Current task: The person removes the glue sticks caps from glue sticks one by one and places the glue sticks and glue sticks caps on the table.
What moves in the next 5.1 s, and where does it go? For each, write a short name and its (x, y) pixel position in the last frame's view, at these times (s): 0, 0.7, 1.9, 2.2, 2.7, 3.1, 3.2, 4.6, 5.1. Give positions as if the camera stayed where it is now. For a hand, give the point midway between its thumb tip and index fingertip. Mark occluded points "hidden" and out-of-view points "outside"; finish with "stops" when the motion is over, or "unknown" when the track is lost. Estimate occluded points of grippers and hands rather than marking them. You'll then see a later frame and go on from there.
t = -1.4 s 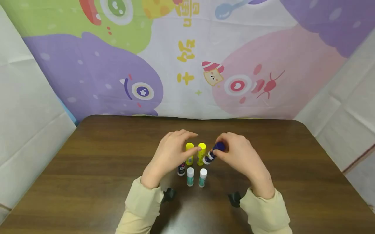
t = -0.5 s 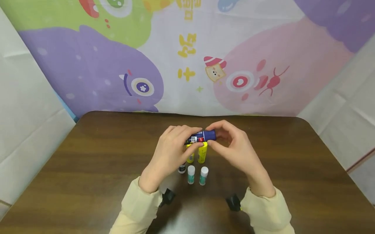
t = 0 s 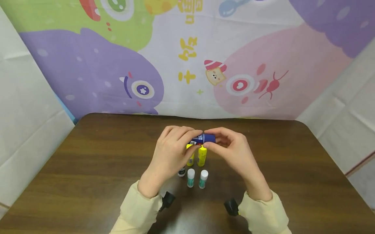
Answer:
dark blue glue stick: (197, 139) (197, 136) (188, 135) (184, 135) hidden hidden hidden (170, 132) (170, 136)
left hand: (198, 137) (196, 137) (193, 139) (190, 138) (186, 134) (184, 132) (183, 132) (173, 131) (173, 134)

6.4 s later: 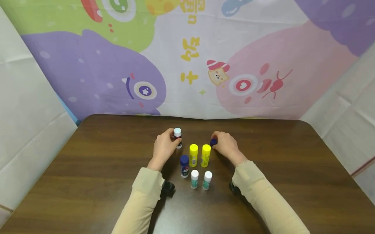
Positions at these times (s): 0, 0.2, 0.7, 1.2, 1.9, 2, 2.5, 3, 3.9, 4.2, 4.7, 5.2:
yellow glue stick: (206, 157) (206, 157) (206, 157) (206, 157) (206, 154) (207, 152) (202, 140) (192, 130) (195, 131) stops
yellow glue stick cap: (206, 148) (206, 148) (206, 148) (206, 148) (210, 145) (211, 143) (210, 137) (207, 128) stops
left hand: (178, 135) (178, 135) (175, 131) (185, 133) (192, 141) (194, 142) (200, 138) (194, 129) (190, 126) (190, 127) stops
right hand: (209, 141) (209, 141) (210, 134) (202, 143) (204, 146) (204, 144) (203, 137) (202, 129) stops

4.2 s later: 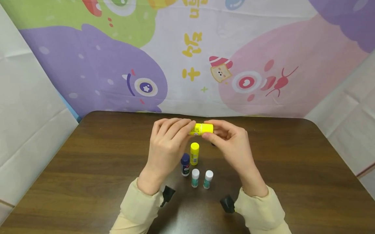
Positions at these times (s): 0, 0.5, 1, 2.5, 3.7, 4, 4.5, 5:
yellow glue stick: (196, 129) (196, 130) (196, 130) (183, 123) (171, 122) (168, 123) (162, 125) (161, 133)
yellow glue stick cap: (208, 129) (208, 129) (208, 129) (226, 123) (215, 127) (214, 128) (211, 132) (208, 140)
left hand: (191, 126) (191, 127) (191, 128) (179, 124) (171, 122) (169, 122) (163, 122) (163, 130)
right hand: (201, 129) (201, 129) (202, 129) (217, 123) (210, 126) (208, 127) (206, 129) (203, 139)

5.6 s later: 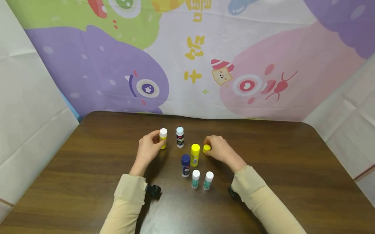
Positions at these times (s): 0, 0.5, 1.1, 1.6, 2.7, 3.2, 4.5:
yellow glue stick: (195, 157) (195, 157) (195, 157) (195, 157) (194, 146) (190, 139) (194, 134)
yellow glue stick cap: (196, 148) (196, 148) (196, 148) (196, 148) (202, 138) (204, 134) (205, 132)
left hand: (164, 135) (165, 138) (164, 138) (163, 136) (184, 134) (194, 137) (193, 132)
right hand: (202, 147) (203, 149) (203, 148) (203, 143) (198, 136) (203, 133) (204, 132)

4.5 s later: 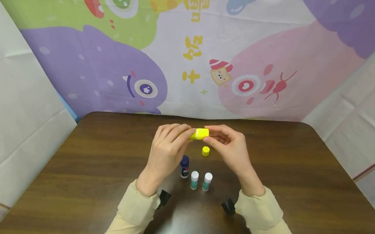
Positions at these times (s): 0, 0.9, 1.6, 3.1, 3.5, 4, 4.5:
yellow glue stick: (193, 135) (191, 137) (190, 136) (185, 134) (186, 135) (187, 139) (184, 146)
yellow glue stick cap: (203, 133) (202, 135) (202, 135) (210, 132) (213, 132) (215, 138) (217, 146)
left hand: (191, 133) (190, 135) (190, 134) (186, 133) (185, 133) (186, 139) (183, 143)
right hand: (203, 133) (202, 134) (201, 135) (208, 131) (210, 130) (209, 136) (211, 143)

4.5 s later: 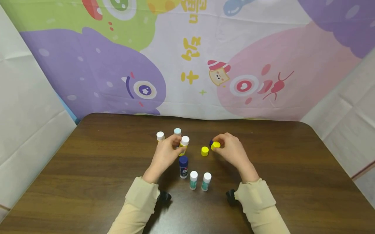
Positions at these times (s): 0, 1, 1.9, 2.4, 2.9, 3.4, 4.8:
yellow glue stick cap: (216, 146) (216, 154) stops
dark blue glue stick: (183, 167) (183, 167) (183, 167) (183, 167) (183, 167) (183, 167) (185, 158)
left hand: (182, 143) (182, 146) (182, 146) (182, 146) (182, 145) (178, 147) (185, 159)
right hand: (210, 143) (212, 150) (212, 149) (211, 148) (209, 144) (196, 146) (186, 152)

